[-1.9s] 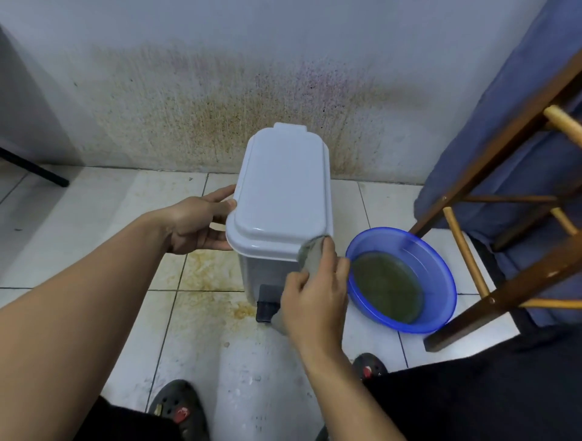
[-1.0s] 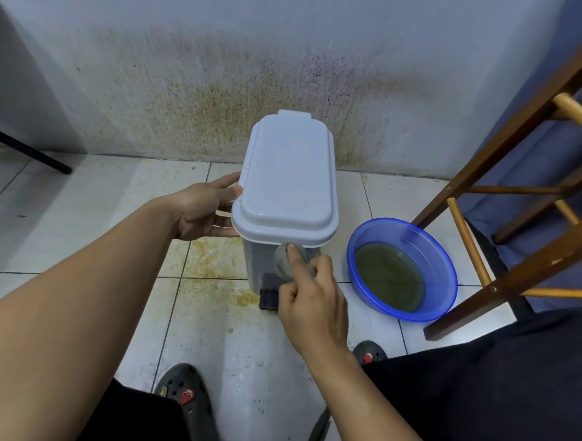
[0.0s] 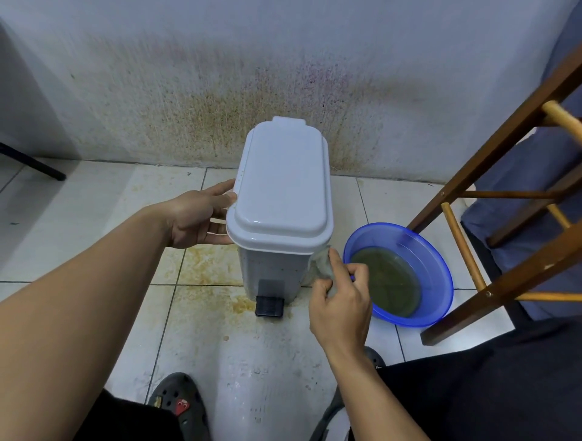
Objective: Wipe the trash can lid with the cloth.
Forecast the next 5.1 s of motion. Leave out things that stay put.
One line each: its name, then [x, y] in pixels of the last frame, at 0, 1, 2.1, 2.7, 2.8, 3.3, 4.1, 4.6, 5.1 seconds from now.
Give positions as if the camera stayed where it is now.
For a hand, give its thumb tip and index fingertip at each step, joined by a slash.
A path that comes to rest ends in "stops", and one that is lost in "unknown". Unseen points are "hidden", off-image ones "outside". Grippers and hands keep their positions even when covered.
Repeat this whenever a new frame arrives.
gray-green cloth: [322, 264] [227, 237] [322, 265] [330, 271] [332, 269] [366, 204] [348, 220] [240, 221] [266, 221]
left hand: [236, 197]/[244, 183] [237, 195]/[245, 184] [266, 229]/[275, 235] [215, 139]/[212, 151] [226, 141]/[218, 153] [187, 146]/[183, 162] [214, 161]/[203, 178] [212, 166]/[205, 177] [212, 167]/[201, 169]
right hand: [327, 281]/[329, 248] [225, 257]/[230, 224] [346, 247]/[357, 225] [327, 233]/[344, 232] [324, 234]/[345, 232] [366, 190]/[356, 171] [349, 236]/[357, 207] [245, 251]/[241, 218] [272, 242]/[261, 208]

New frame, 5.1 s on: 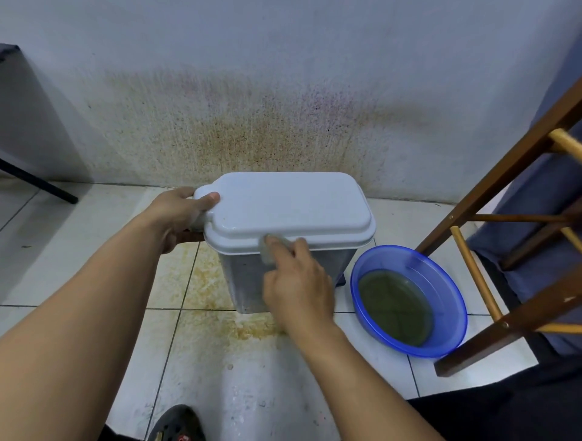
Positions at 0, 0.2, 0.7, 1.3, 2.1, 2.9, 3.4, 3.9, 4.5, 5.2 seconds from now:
gray pedal trash can with white lid: [287, 233] [287, 237] [278, 236] [285, 238] [286, 239] [284, 230] [286, 237] [284, 237] [285, 237] [270, 226]
gray-green cloth: [272, 249] [359, 249] [290, 230] [371, 225] [347, 240] [275, 250] [326, 251] [307, 237] [322, 240] [315, 237]
left hand: [219, 195]/[209, 196] [217, 195]/[210, 197] [219, 192]/[211, 192] [218, 196]/[210, 194] [220, 195]/[209, 193] [221, 196]/[210, 195] [221, 197]/[211, 196] [221, 197]/[211, 196] [221, 193]/[212, 187] [239, 204]/[230, 196]
right hand: [279, 272]/[267, 236] [363, 256]/[365, 227] [285, 254]/[291, 219] [380, 203]/[386, 185] [333, 264]/[356, 229] [280, 263]/[275, 230] [335, 247]/[324, 229] [320, 233]/[321, 235] [329, 227]/[328, 230] [323, 237]/[308, 214]

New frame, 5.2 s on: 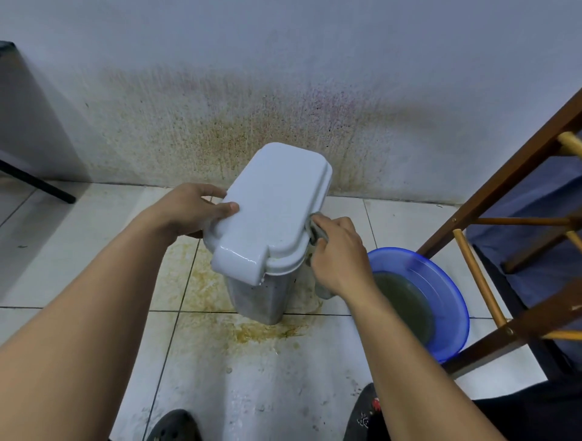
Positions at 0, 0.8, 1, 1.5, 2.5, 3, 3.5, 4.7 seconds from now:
gray-green cloth: [316, 241] [312, 295] [327, 233] [307, 252] [322, 263] [300, 269] [318, 267] [323, 253]
left hand: [238, 206]/[228, 198] [251, 206]/[242, 204] [251, 205]/[243, 203] [252, 207]/[242, 203] [249, 206]/[242, 198] stops
right hand: [324, 241]/[309, 217] [324, 286]/[307, 259] [338, 237]/[329, 204] [326, 254]/[302, 229] [323, 257]/[315, 245] [316, 272]/[298, 261] [324, 266]/[312, 251] [330, 273]/[321, 244]

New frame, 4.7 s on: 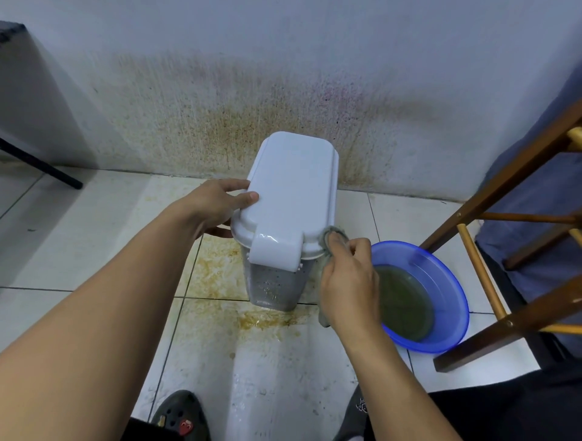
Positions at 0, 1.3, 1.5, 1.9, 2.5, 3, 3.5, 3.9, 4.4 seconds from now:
gray-green cloth: [330, 242] [324, 263] [332, 270] [344, 261] [297, 208] [242, 211] [248, 216] [297, 204] [283, 207]
left hand: [256, 194]/[254, 183] [255, 193]/[251, 184] [256, 194]/[253, 185] [256, 194]/[253, 185] [255, 193]/[255, 187] [240, 198]/[255, 189] [239, 207]/[252, 189] [230, 212]/[252, 189] [240, 207]/[254, 190]
right hand: [337, 261]/[328, 233] [332, 272]/[318, 255] [342, 270]/[332, 251] [355, 261]/[347, 242] [309, 205]/[304, 192] [243, 224]/[238, 216] [238, 234]/[254, 228] [229, 224]/[239, 212] [277, 211]/[274, 211]

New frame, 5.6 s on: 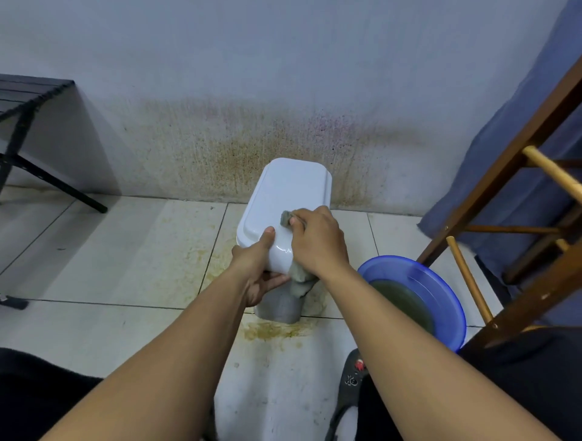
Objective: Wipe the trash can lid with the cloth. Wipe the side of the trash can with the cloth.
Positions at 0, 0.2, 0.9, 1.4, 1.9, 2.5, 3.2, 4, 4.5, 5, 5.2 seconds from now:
gray pedal trash can with white lid: [280, 233] [283, 240] [285, 247] [284, 229] [280, 222] [282, 220] [286, 220] stops
gray-green cloth: [296, 255] [300, 247] [340, 221] [329, 192] [307, 154] [324, 200] [264, 201] [245, 210] [242, 219] [238, 199] [239, 226]
left hand: [275, 227]/[270, 241] [255, 227]/[254, 243] [240, 216]/[229, 232] [240, 174]/[230, 194] [238, 157]/[230, 175] [237, 157]/[229, 174] [235, 158]/[230, 171] [243, 155]/[235, 168] [240, 155]/[233, 169] stops
right hand: [296, 216]/[292, 220] [305, 205]/[298, 207] [342, 195]/[367, 201] [323, 161]/[344, 180] [311, 146]/[320, 144] [312, 205]/[342, 189] [261, 210]/[270, 192] [249, 226]/[249, 201] [254, 232]/[244, 215] [253, 210]/[245, 198] [253, 240]/[245, 228]

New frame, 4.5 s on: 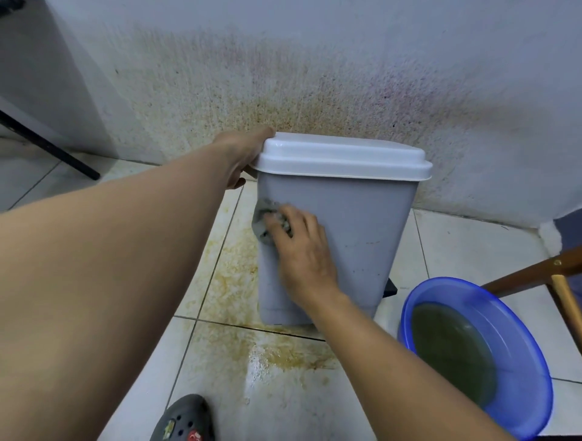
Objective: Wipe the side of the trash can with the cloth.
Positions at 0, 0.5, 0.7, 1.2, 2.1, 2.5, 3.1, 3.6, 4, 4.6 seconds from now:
gray-green cloth: [269, 223] [268, 198] [264, 233] [257, 302] [330, 299] [297, 319] [364, 298] [382, 208] [350, 292] [367, 214]
left hand: [275, 127]/[262, 147] [274, 129]/[262, 150] [272, 132]/[264, 151] [275, 135]/[265, 151] [276, 138]/[260, 150] [278, 138]/[257, 148] stops
right hand: [285, 244]/[273, 218] [290, 220]/[278, 195] [283, 255]/[272, 235] [277, 318]/[267, 307] [347, 323]/[339, 298] [312, 338]/[305, 327] [388, 325]/[371, 302] [402, 233]/[387, 199] [367, 321]/[354, 288] [382, 235]/[375, 200]

